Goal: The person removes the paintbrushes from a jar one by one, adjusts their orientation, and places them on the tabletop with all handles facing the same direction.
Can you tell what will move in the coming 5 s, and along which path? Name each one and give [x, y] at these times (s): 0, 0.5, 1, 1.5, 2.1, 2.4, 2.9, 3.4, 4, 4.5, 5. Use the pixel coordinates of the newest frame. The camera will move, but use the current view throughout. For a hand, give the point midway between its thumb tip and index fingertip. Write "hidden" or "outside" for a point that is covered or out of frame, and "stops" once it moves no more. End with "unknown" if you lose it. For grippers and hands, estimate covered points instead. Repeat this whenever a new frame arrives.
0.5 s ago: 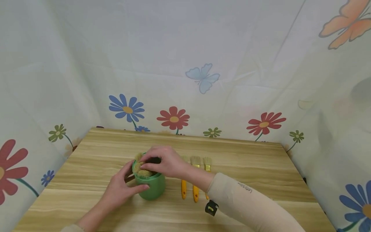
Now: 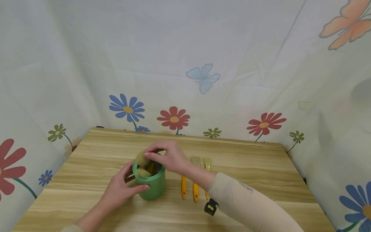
wide paintbrush with orange handle: [150, 168] [150, 162] [151, 155] [157, 142] [174, 135] [183, 140] [198, 149] [212, 156] [221, 168] [222, 175] [221, 177]
right hand: [142, 155] [145, 145] [148, 136] [159, 121] [176, 113] [184, 119] [198, 129] [211, 135] [218, 146] [218, 152] [217, 156]

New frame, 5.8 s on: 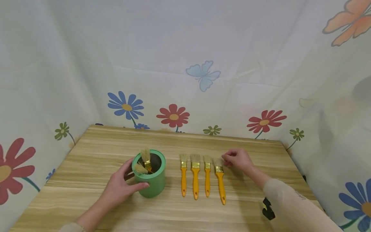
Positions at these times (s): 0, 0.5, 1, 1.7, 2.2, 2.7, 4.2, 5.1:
right hand: [218, 156] [213, 160] [211, 163] [213, 158] [202, 148] [181, 144] [145, 152] [139, 153]

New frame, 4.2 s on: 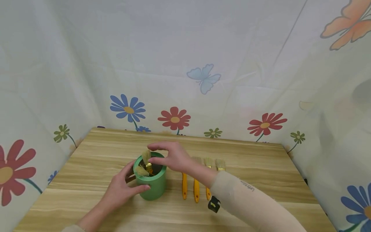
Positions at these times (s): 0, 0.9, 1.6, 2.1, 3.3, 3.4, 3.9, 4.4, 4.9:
narrow paintbrush with orange handle: [150, 168] [147, 168] [148, 168] [149, 163] [171, 142] [176, 139] [193, 140] [214, 147] [228, 163]
right hand: [146, 154] [140, 155] [144, 153] [146, 145] [178, 121] [182, 119] [200, 120] [219, 128] [228, 141]

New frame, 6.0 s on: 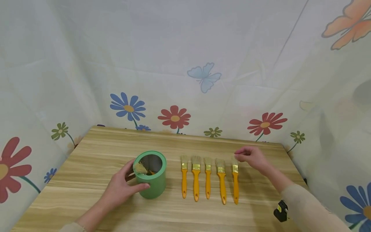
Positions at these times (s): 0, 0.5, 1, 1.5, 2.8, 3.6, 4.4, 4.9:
right hand: [231, 154] [228, 156] [227, 157] [228, 156] [199, 141] [166, 147] [145, 159] [139, 166]

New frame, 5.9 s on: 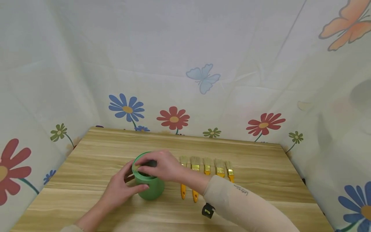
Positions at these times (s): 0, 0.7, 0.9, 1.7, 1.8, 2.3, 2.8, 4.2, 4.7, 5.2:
medium paintbrush with orange handle: [143, 171] [150, 168] [153, 164] [167, 140] [171, 141] [195, 148] [219, 156] [244, 177] stops
right hand: [135, 167] [142, 154] [146, 146] [169, 119] [174, 119] [197, 127] [218, 136] [238, 154] [237, 155] [235, 156]

